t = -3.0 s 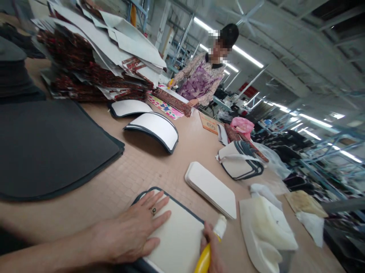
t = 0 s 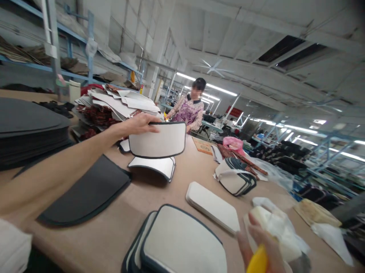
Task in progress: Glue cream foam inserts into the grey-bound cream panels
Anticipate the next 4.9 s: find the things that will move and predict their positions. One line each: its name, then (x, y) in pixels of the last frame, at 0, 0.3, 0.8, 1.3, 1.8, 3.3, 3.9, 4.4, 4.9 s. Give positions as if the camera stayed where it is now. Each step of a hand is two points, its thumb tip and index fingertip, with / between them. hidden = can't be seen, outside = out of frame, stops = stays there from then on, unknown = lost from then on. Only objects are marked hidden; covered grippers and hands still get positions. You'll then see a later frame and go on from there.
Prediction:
yellow-handled glue brush: (258, 259) (271, 241) (241, 267) (259, 232) (216, 177) (217, 201) (239, 228) (193, 229) (283, 245)
grey-bound cream panel: (157, 140) (199, 222) (186, 246) stops
left hand: (159, 136)/(163, 132) (193, 190)/(195, 187) (165, 209)/(173, 204) (186, 204)/(191, 206) (190, 197)/(192, 199) unknown
right hand: (239, 229)/(248, 220) (242, 217)/(253, 209) (225, 246)/(229, 245) (247, 220)/(244, 211) (209, 174)/(209, 180) (204, 195)/(204, 202) (225, 222)/(229, 229) (180, 225)/(182, 236) (253, 227)/(250, 237)

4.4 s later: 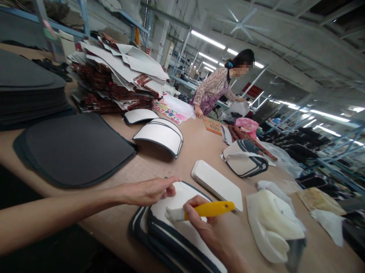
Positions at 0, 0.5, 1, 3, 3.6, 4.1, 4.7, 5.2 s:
yellow-handled glue brush: (201, 210) (307, 240) (254, 195) hidden (251, 245) (248, 246) (244, 250) (220, 229)
cream foam insert: (218, 184) (218, 184) (220, 180) (197, 220) (189, 216) (189, 213) (197, 213) (193, 207)
left hand: (164, 195)/(183, 187) (196, 179)/(202, 177) (197, 173)/(201, 172) (162, 203)/(173, 183) (163, 199)/(172, 182) unknown
right hand: (186, 205)/(187, 215) (270, 216)/(262, 223) (245, 184)/(239, 178) unknown

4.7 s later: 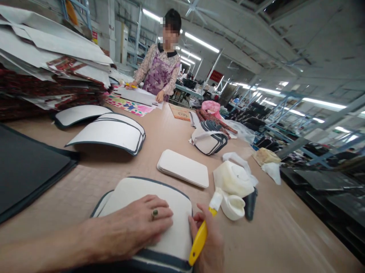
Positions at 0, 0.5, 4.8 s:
yellow-handled glue brush: (204, 230) (180, 219) (186, 210)
cream foam insert: (148, 216) (141, 211) (141, 211)
grey-bound cream panel: (106, 134) (106, 134) (76, 100)
left hand: (158, 231)/(174, 229) (152, 231)/(175, 207) (87, 117)/(97, 107)
right hand: (192, 219)/(197, 208) (170, 223)/(172, 205) (178, 195)/(179, 188)

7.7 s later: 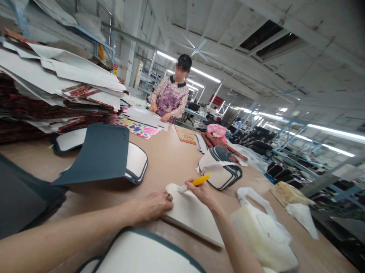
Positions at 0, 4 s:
yellow-handled glue brush: (195, 183) (213, 217)
cream foam insert: (193, 213) (190, 205)
left hand: (165, 215)/(166, 215) (176, 205)/(173, 202)
right hand: (190, 184)/(190, 187) (207, 228)/(202, 216)

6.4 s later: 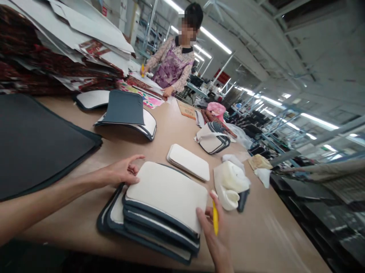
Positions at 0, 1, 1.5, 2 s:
yellow-handled glue brush: hidden (204, 206) (196, 201) (188, 197)
left hand: (140, 182)/(145, 158) (173, 201)/(190, 196) (169, 190)/(180, 184) (159, 194)/(158, 170)

